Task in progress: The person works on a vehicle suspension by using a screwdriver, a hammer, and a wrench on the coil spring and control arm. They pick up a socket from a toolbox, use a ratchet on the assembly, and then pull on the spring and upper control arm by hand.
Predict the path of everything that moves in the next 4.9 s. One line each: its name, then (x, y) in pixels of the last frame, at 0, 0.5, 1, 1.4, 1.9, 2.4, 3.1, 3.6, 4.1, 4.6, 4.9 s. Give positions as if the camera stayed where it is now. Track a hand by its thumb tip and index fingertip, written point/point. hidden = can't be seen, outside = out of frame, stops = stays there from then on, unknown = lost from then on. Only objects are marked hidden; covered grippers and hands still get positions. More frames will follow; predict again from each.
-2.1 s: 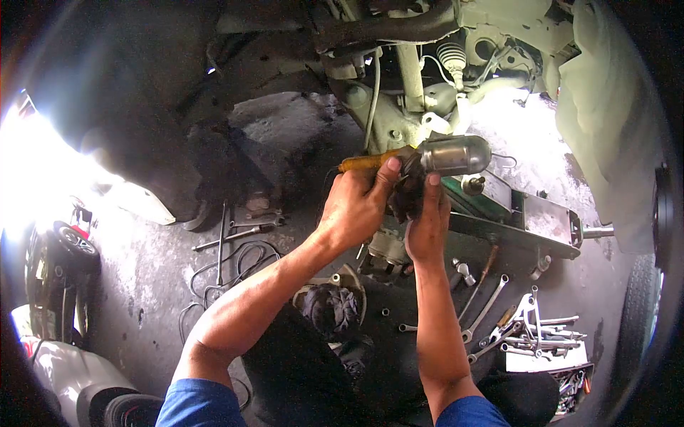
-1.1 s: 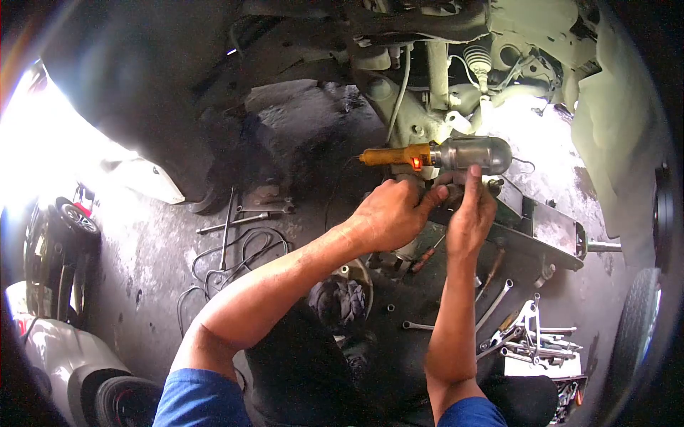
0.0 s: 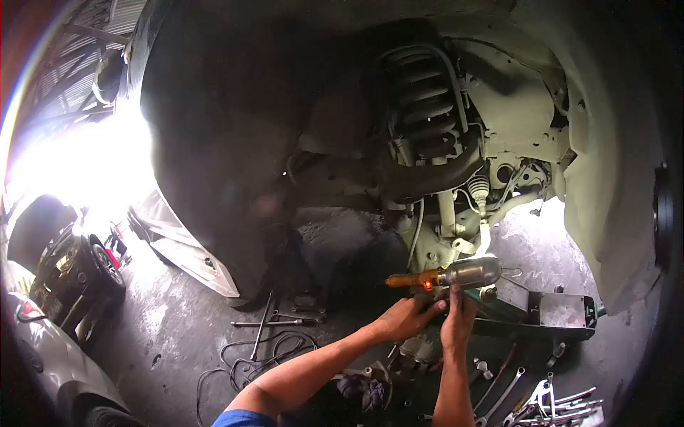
left hand: (442, 302)/(438, 302) (444, 311)/(431, 309) (411, 364)/(397, 347) (404, 367)/(389, 349) (402, 363)/(385, 346) (399, 365)/(385, 347) (404, 370)/(385, 351) (403, 364)/(386, 348) (403, 363)/(384, 348) (402, 366)/(385, 352) (406, 368)/(389, 353)
right hand: (458, 284)/(443, 293) (450, 288)/(437, 302) (432, 317)/(444, 320) (410, 309)/(415, 307) (417, 305)/(418, 304) (415, 303)/(417, 305) (413, 311)/(415, 317) (417, 308)/(419, 311) (415, 300)/(417, 302) (416, 306)/(417, 307) (419, 307)/(419, 308)

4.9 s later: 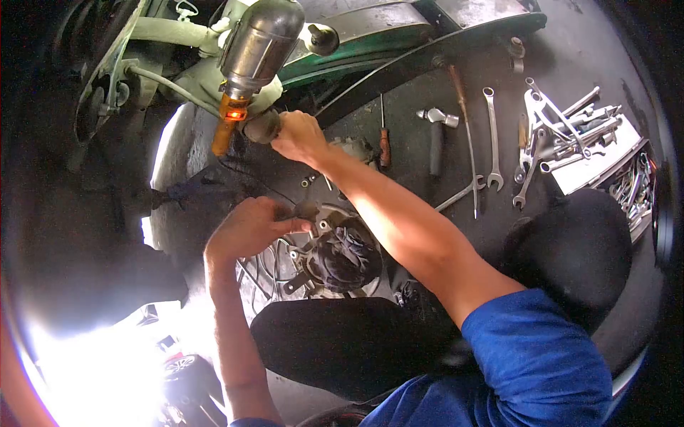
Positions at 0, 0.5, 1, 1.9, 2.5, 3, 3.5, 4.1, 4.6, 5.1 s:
work lamp with orange handle: (244, 83) (244, 83) (244, 83) (244, 83) (244, 85) (244, 82) (166, 126) (182, 144) (185, 149) (175, 149)
left hand: (313, 229)/(287, 223) (307, 224)/(283, 220) (307, 221)/(278, 220) (294, 149)/(283, 148) (233, 122)/(226, 128) (244, 110)/(213, 94) (183, 150)/(145, 151) (187, 178)/(158, 172) (189, 186)/(161, 177) (182, 179)/(161, 176)
right hand: (275, 135)/(280, 134) (273, 139)/(276, 135) (271, 136)/(279, 134) (306, 113)/(282, 147) (353, 128)/(345, 150) (363, 163)/(380, 173) (373, 169)/(382, 162) (281, 99)/(270, 96) (276, 103)/(259, 106) (275, 103)/(257, 104)

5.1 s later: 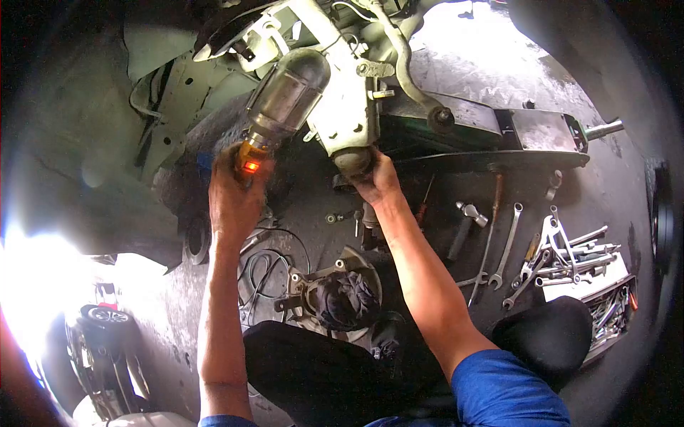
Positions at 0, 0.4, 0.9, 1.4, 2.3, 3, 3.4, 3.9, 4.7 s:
work lamp with orange handle: (267, 130) (276, 128) (328, 122) (322, 110) (349, 115) stops
left hand: (268, 164)/(242, 147) (274, 163)/(251, 146) (322, 146)/(305, 130) (316, 138)/(299, 121) (444, 217)/(463, 197) (464, 235)/(473, 215) (460, 243)/(467, 226) (460, 249)/(464, 237) (449, 251)/(453, 235)
right hand: (366, 143)/(350, 135) (368, 142)/(351, 137) (366, 194)/(355, 198) (413, 198)/(403, 204) (615, 296)/(615, 295) (601, 328)/(601, 326) (600, 357)/(600, 353) (595, 363)/(594, 359) (599, 341)/(599, 339)

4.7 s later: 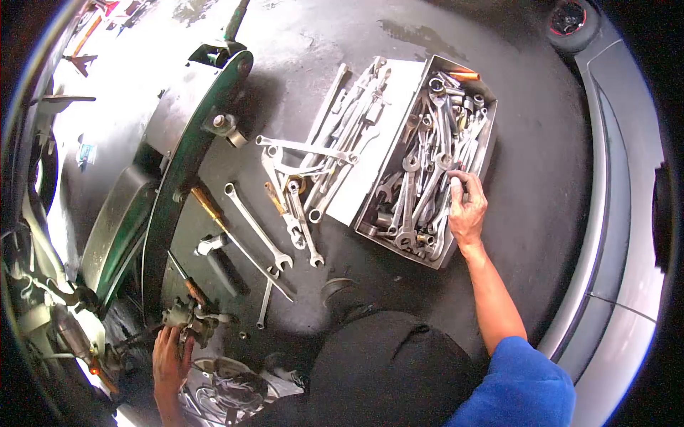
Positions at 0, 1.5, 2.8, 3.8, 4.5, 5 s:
long chrome socket wrench handle: (360, 107) (360, 107) (360, 107) (360, 107) (360, 106) (391, 86)
left hand: (189, 342)/(180, 328) (190, 337)/(181, 322) (198, 340)/(190, 330) (191, 343)/(181, 333) (191, 357)/(184, 348) (191, 352)/(185, 345)
right hand: (456, 179)/(453, 175) (430, 193)/(432, 171) (424, 139)/(445, 134) (463, 133)/(464, 135) (374, 88)/(367, 72) (419, 54)/(423, 46)

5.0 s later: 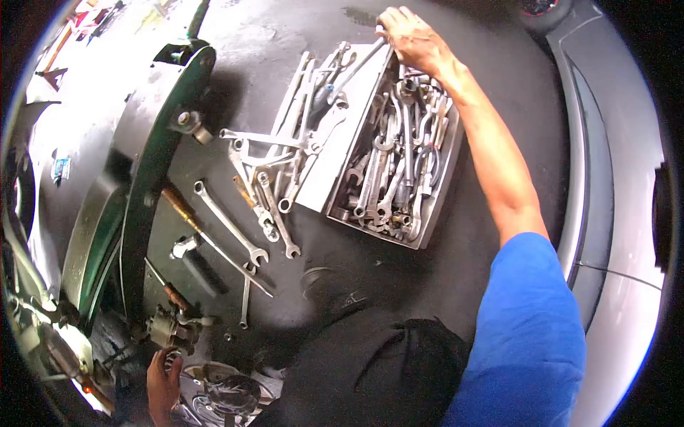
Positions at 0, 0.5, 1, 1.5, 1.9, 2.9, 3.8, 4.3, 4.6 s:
long chrome socket wrench handle: (354, 68) (293, 148) (228, 260) (191, 347) (239, 288) (156, 295) (130, 306) (134, 320) (129, 316)
chrome socket: hidden (488, 83) (447, 84) (371, 99) (133, 338) (106, 384) hidden hidden hidden
left hand: (177, 359)/(170, 352) (292, 269)/(231, 200) (168, 356)/(157, 337) (171, 319)/(167, 308) (175, 281)/(183, 265) (124, 341)/(119, 327) (100, 351)/(92, 337) (93, 356)/(86, 350) (95, 363)/(83, 341)
right hand: (380, 33)/(384, 25) (284, 268)/(269, 230) (437, 86)/(440, 82) (378, 104)/(381, 102) (199, 272)/(202, 264) (155, 353)/(162, 323) (141, 354)/(149, 346) (146, 360)/(150, 348) (144, 354)/(146, 339)

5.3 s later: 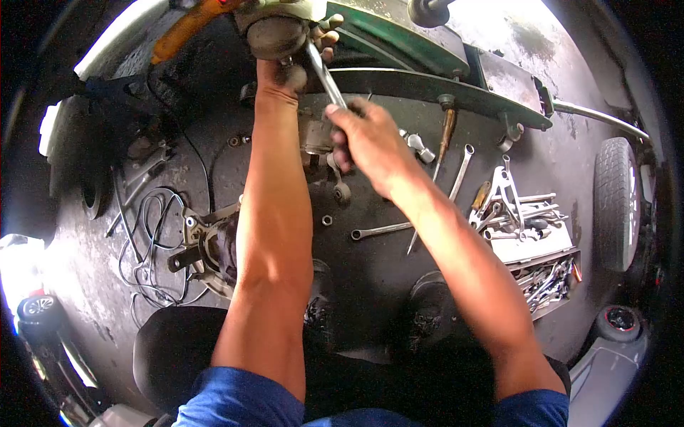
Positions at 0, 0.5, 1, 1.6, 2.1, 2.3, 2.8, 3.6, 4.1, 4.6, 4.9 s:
long chrome socket wrench handle: (326, 81) (336, 76) (334, 83) (342, 71) (352, 70) (351, 70) (346, 68) (352, 73) (345, 81) (343, 68) (343, 63)
ball-peen hammer with black handle: (415, 158) (415, 158) (415, 158) (415, 158) (415, 158) (415, 158) (415, 158) (415, 158) (417, 166) (383, 106) (334, 98)
left hand: (275, 23)/(313, 11) (245, 32)/(283, 9) (246, 3)/outside (278, 14)/(301, 2) (234, 13)/(297, 5) (233, 8)/(292, 3) (230, 10)/(292, 2) (243, 8)/outside (225, 21)/(288, 5) (353, 73)/(376, 84) (355, 73)/(373, 88)
right hand: (327, 109)/(331, 120) (347, 97)/(353, 130) (330, 102)/(342, 117) (351, 100)/(358, 118) (361, 103)/(378, 105) (361, 102)/(375, 102) (358, 94)/(374, 98) (417, 100)/(411, 117) (406, 169)/(421, 171) (379, 112)/(368, 107) (338, 95)/(337, 99)

